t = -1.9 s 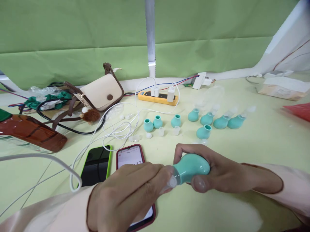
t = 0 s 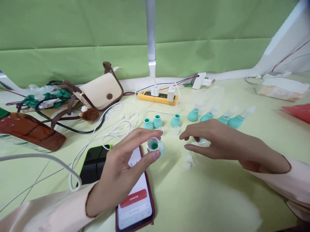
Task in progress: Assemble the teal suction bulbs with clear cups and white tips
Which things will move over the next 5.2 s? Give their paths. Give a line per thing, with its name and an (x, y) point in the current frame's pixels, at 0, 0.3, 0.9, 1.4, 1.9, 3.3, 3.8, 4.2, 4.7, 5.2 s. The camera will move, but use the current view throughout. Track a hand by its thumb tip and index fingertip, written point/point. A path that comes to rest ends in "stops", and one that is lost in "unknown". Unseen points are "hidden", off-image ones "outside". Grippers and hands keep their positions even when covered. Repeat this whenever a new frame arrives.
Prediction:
teal suction bulb: (160, 150) (162, 157) (152, 174) (145, 175) (151, 183) (150, 181) (152, 191) (151, 181) (149, 181) (154, 190)
clear plastic cup: (154, 145) (155, 144) (156, 147) (161, 162) (174, 175) (169, 180) (169, 183) (173, 188) (172, 182) (175, 182)
white nozzle tip: hidden (186, 152) (192, 151) (181, 140) (194, 170) (180, 175) (186, 179) (186, 185) (183, 177) (191, 180)
left hand: (156, 152)/(166, 137) (157, 151)/(168, 135) (154, 152)/(161, 137) (164, 175)/(165, 162) (165, 185)/(177, 163) (154, 184)/(171, 168) (170, 194)/(178, 171) (173, 201)/(179, 177) (168, 188)/(173, 168) (178, 196)/(177, 176)
right hand: (189, 146)/(183, 142) (198, 151)/(191, 150) (200, 148)/(196, 151) (184, 146)/(182, 147) (203, 174)/(198, 167) (197, 180)/(203, 190) (198, 187)/(189, 178) (198, 194)/(183, 180) (190, 185)/(181, 185) (202, 191)/(194, 181)

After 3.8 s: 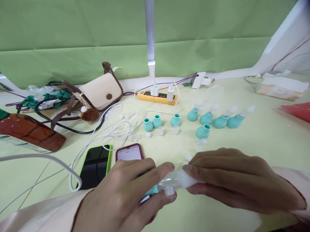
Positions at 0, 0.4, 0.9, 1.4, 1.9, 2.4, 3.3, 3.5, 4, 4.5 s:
teal suction bulb: (151, 191) (150, 181) (148, 181) (152, 189) (159, 191) (200, 162) (193, 123) stops
clear plastic cup: (168, 183) (171, 188) (171, 182) (172, 182) (174, 183) (207, 149) (197, 117) stops
white nozzle tip: (185, 179) (185, 185) (182, 177) (188, 180) (188, 180) (214, 143) (201, 111) stops
clear plastic cup: (176, 130) (176, 130) (176, 130) (176, 130) (176, 130) (176, 130) (176, 130) (176, 130) (177, 132) (173, 148)
left hand: (170, 194)/(177, 171) (172, 201)/(178, 177) (167, 188)/(172, 167) (177, 195)/(177, 176) (179, 198)/(177, 176) (172, 193)/(181, 161) (157, 165)/(167, 156) (151, 149)/(159, 136) (147, 140)/(150, 124) (160, 157)/(161, 138)
right hand: (197, 187)/(188, 178) (197, 194)/(182, 180) (189, 185)/(181, 185) (201, 190)/(193, 181) (197, 191)/(191, 185) (212, 135)/(219, 138) (202, 103)/(205, 106) (187, 134)/(182, 129) (181, 132)/(176, 130) (175, 149)/(172, 141)

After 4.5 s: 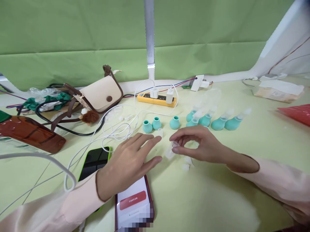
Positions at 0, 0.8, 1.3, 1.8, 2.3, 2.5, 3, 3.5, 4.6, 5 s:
clear plastic cup: (171, 150) (162, 161) (158, 159) (160, 156) (161, 158) (161, 155) (163, 157) (166, 158) (173, 166) (173, 170)
small white valve cap: hidden hidden (183, 139) (174, 151) (167, 156) (169, 150) (170, 159) (171, 162) (173, 173) (172, 178)
left hand: (159, 158)/(161, 140) (158, 167)/(170, 157) (155, 162)/(164, 156) (164, 162)/(167, 151) (164, 162)/(167, 156) (163, 159)/(163, 152) (164, 164)/(168, 155) (164, 166)/(170, 153) (167, 179)/(179, 166) (168, 183)/(178, 176)
right hand: (174, 151)/(171, 142) (168, 162)/(162, 158) (182, 144)/(179, 143) (175, 155)/(173, 154) (168, 162)/(163, 158) (170, 153)/(166, 158) (171, 161)/(166, 160) (173, 165)/(170, 162) (179, 178)/(176, 160) (179, 184)/(175, 166)

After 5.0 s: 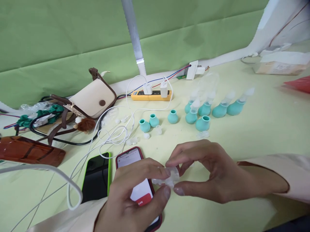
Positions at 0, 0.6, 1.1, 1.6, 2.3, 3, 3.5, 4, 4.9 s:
clear plastic cup: (167, 177) (168, 185) (168, 185) (168, 189) (167, 183) (168, 182) (156, 163) (161, 168) (152, 157)
small white valve cap: (169, 183) (171, 190) (171, 187) (172, 193) (169, 189) (172, 179) (150, 160) (164, 162) (158, 155)
left hand: (166, 189)/(174, 182) (172, 196)/(175, 190) (175, 202)/(176, 184) (176, 201)/(176, 192) (168, 190)/(179, 176) (173, 198)/(177, 172) (165, 166)/(159, 158) (169, 168)/(166, 166) (162, 162)/(156, 150)
right hand: (178, 190)/(171, 170) (180, 201)/(171, 179) (180, 207)/(179, 184) (183, 207)/(178, 191) (178, 199)/(177, 186) (179, 194)/(179, 183) (182, 185)/(159, 164) (173, 181)/(161, 160) unknown

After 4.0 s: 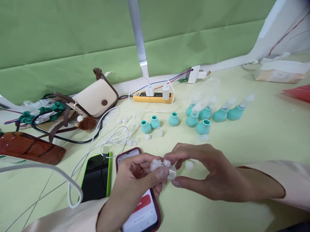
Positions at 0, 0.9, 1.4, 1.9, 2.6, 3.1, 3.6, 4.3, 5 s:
clear plastic cup: (163, 169) (155, 158) (155, 158) (157, 161) (158, 162) (164, 177) (162, 181) (163, 186) (159, 184)
small white valve cap: (167, 163) (160, 156) (161, 158) (162, 161) hidden hidden hidden hidden hidden
teal suction bulb: (203, 127) hidden hidden hidden (189, 132) (199, 165) (199, 185) (198, 186) (186, 173)
left hand: (171, 169)/(167, 167) (164, 163)/(158, 151) (165, 163)/(160, 150) (167, 164)/(165, 153) (168, 164)/(166, 152) (169, 186)/(172, 173) (173, 186)/(166, 178) (172, 196)/(166, 181) (172, 190)/(167, 176)

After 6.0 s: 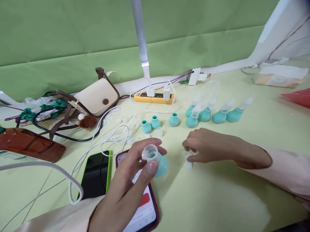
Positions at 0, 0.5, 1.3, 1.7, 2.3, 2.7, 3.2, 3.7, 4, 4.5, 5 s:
clear plastic cup: (151, 154) (164, 163) (170, 170) (169, 171) (168, 179) (170, 181) (168, 181) (184, 184) (187, 180) (186, 150) (216, 126)
small white valve cap: hidden (157, 163) (165, 167) (165, 169) (166, 175) (167, 178) (165, 176) (180, 175) (182, 171) (181, 145) hidden
teal suction bulb: (160, 166) (147, 177) (151, 178) (151, 180) (153, 188) (152, 191) (149, 188) (165, 203) (165, 202) (166, 174) (212, 133)
white nozzle tip: (189, 155) (183, 148) (182, 166) (181, 167) (178, 174) (181, 177) (181, 178) (196, 176) (202, 173) (197, 139) (220, 119)
left hand: (154, 160)/(160, 146) (167, 169)/(168, 165) (174, 177)/(169, 183) (173, 180)/(169, 186) (171, 184)/(171, 188) (175, 190)/(173, 197) (169, 196)/(164, 187) outside/(179, 196) outside/(180, 194) (183, 202)/(178, 174) (179, 218)/(184, 191)
right hand: (191, 155)/(193, 154) (189, 148)/(184, 147) (189, 177)/(190, 169) (188, 179)/(189, 176) (186, 188)/(185, 184) (189, 195)/(187, 185) (190, 183)/(184, 179) (202, 173)/(200, 176) (208, 169)/(213, 174) (197, 135)/(203, 139) (221, 114)/(227, 120)

